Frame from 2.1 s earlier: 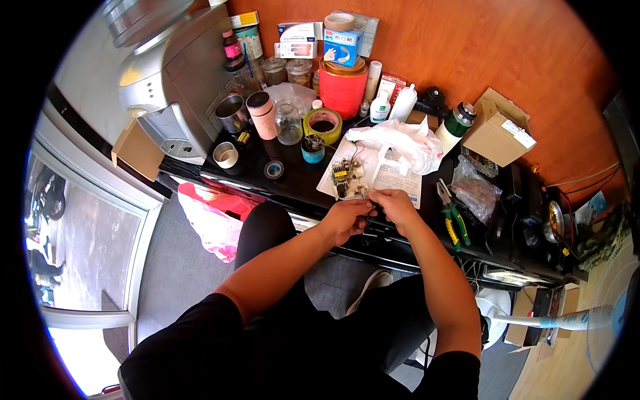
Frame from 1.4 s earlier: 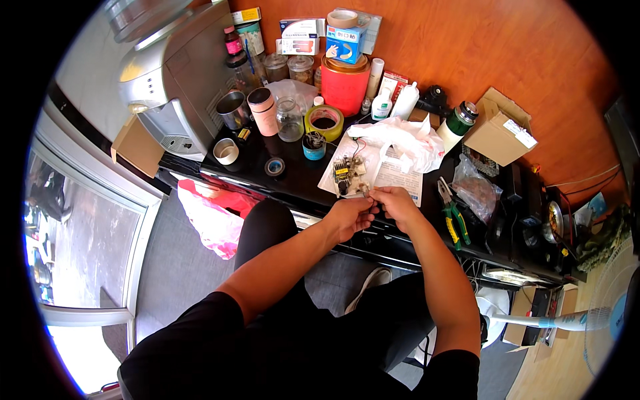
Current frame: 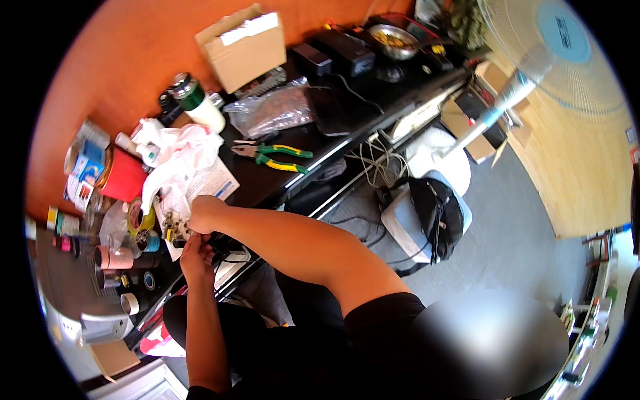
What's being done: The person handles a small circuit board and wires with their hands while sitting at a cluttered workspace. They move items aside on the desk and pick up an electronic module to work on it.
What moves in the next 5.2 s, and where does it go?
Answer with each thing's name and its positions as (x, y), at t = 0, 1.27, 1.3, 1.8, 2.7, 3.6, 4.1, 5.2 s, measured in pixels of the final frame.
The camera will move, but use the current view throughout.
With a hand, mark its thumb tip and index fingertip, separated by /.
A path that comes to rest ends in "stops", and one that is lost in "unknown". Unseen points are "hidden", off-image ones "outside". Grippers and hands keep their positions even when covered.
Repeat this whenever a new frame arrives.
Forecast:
roll of black electrical tape: (150, 281) (150, 281) (150, 281) (150, 281) (150, 281) (150, 281) (154, 282) (169, 318)
left hand: (195, 234)/(199, 232) (208, 237)/(205, 231) (208, 238)/(205, 232) (208, 240)/(205, 234) (227, 275)/(220, 267) (166, 301)/(147, 297) (165, 285)/(155, 282) (185, 325)/(178, 324)
right hand: (192, 225)/(204, 222) (379, 298)/(377, 299) (375, 299)/(374, 300) (229, 231)/(228, 225) (220, 242)/(222, 242) (223, 237)/(224, 234) (223, 234)/(224, 229) (199, 287)/(202, 287)

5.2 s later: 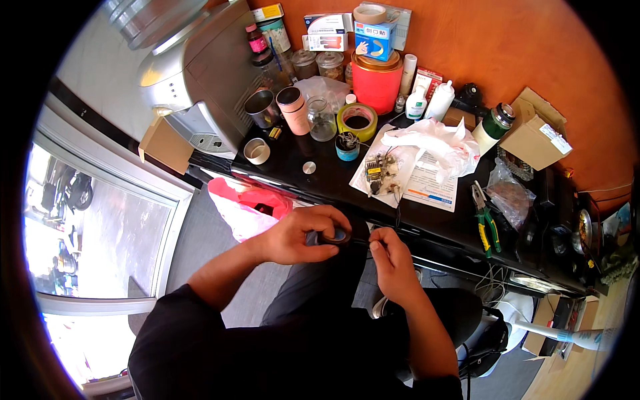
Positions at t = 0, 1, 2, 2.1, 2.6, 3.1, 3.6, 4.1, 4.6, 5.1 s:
roll of black electrical tape: (331, 235) (321, 275) (336, 265) (340, 265) (341, 288) (307, 310) (306, 191) (302, 164) stops
strip of black tape: hidden hidden hidden hidden hidden hidden (395, 285) (435, 250) (427, 247) (407, 265)
left hand: (333, 253)/(326, 244) (320, 272)/(302, 279) (347, 241)/(344, 246) (345, 238)/(344, 243) (343, 280)/(332, 284) (314, 314)/(301, 308) (311, 202)/(303, 196) (330, 188)/(327, 177) (399, 263)/(402, 254) (389, 273)/(397, 264)
right hand: (374, 241)/(371, 240) (389, 269)/(384, 269) (359, 270)/(358, 253) (349, 278)/(351, 262) (340, 293)/(336, 301) (321, 325)/(322, 323) (381, 281)/(381, 282) (462, 230)/(440, 242) (453, 233)/(432, 242) (457, 232)/(424, 240)

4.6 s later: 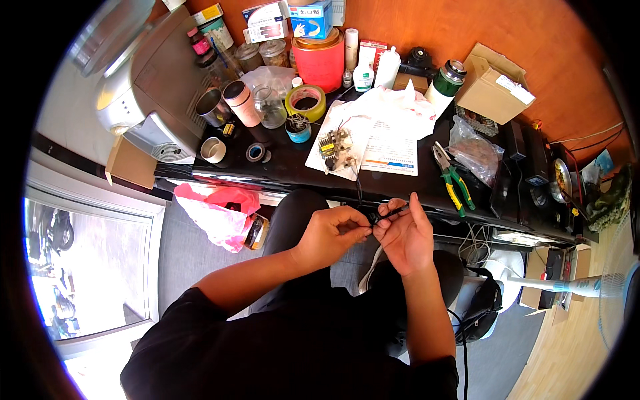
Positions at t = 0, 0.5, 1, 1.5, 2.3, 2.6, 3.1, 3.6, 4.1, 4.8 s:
strip of black tape: (392, 213) (376, 235) (364, 230) (371, 242) (358, 234) (354, 238) (358, 238) (362, 235) (366, 235) (399, 231)
left hand: (367, 234)/(368, 224) (358, 245)/(365, 235) (357, 242)/(366, 218) (361, 262)/(372, 234) (347, 222)/(354, 232) (347, 222)/(349, 229) (346, 219)/(347, 228) (347, 223)/(355, 230) (354, 216)/(358, 219) (360, 219)/(356, 210)
right hand: (417, 195)/(396, 208) (422, 194)/(389, 207) (391, 221)/(365, 234) (384, 229)/(377, 223) (360, 241)/(365, 236) (358, 249)/(361, 244) (365, 248)/(367, 245) (366, 245)/(365, 239) (397, 260)/(373, 240) (407, 224)/(403, 220)

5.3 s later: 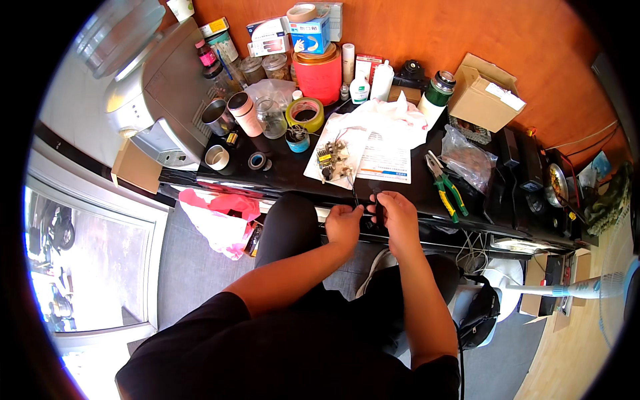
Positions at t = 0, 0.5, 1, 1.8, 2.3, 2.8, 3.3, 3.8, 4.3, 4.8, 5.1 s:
small circuit board with black wires: (334, 161) (332, 161) (329, 158) (322, 149) (324, 153) stops
strip of black tape: (379, 209) (368, 209) (346, 188) (324, 172) (320, 174) (318, 172) (321, 173) (330, 177) hidden hidden hidden
left hand: (359, 206)/(351, 209) (350, 200)/(349, 205) (327, 189)/(329, 184) (310, 177)/(309, 171) (309, 173)/(310, 170) (311, 172)/(314, 167) (314, 174)/(316, 169) (323, 181)/(321, 175) (319, 173)/(320, 175) (315, 174)/(315, 174) (318, 177)/(317, 169)
right hand: (382, 195)/(377, 196) (369, 191)/(365, 191) (351, 174)/(346, 173) (327, 165)/(324, 166) (325, 173)/(322, 170) (322, 172)/(317, 168) (326, 171)/(324, 175) (333, 166)/(330, 173) (335, 174)/(336, 173) (324, 174)/(326, 179) (329, 173)/(332, 178)

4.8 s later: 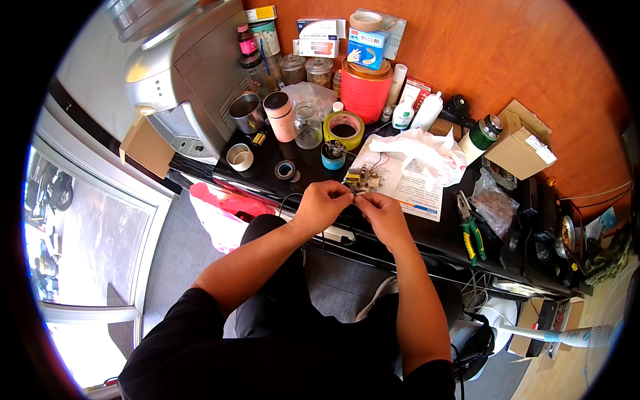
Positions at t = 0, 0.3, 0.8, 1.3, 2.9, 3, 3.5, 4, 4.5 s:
small circuit board with black wires: (362, 179) (363, 178) (365, 175) (366, 173) (357, 173) (356, 173) (346, 161) (356, 171) (364, 175)
left hand: (350, 197)/(348, 196) (354, 202)/(355, 194) (354, 199)/(358, 194) (352, 199)/(353, 195) (354, 206)/(361, 200) (354, 205)/(360, 199) (344, 186)/(347, 181) (350, 190)/(355, 187) (351, 191)/(355, 189)
right hand: (358, 199)/(357, 203) (363, 198)/(363, 203) (367, 193)/(366, 195) (364, 197)/(364, 194) (356, 183)/(352, 192) (355, 185)/(350, 191) (348, 173)/(350, 175) (355, 182)/(357, 179) (375, 177)/(384, 171)

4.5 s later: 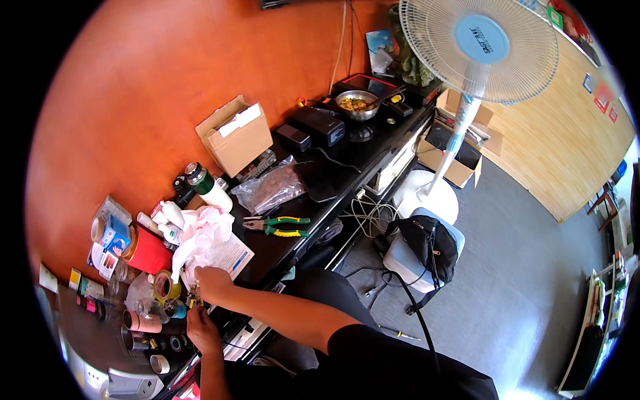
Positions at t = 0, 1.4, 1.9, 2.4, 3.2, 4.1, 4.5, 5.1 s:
black power adapter with short cord: (293, 137) (291, 134) (314, 127) (534, 189) (620, 277) hidden hidden hidden
left hand: (203, 311)/(202, 309) (213, 317)/(209, 313) (210, 309)/(205, 306) (205, 306)/(201, 301) (204, 306)/(197, 297) (203, 301)/(195, 294) (203, 302)/(196, 294) (200, 307)/(195, 299)
right hand: (201, 288)/(202, 278) (295, 150)/(306, 134) (331, 123)/(332, 130) (527, 194)/(545, 182) (624, 284)/(613, 289) unknown

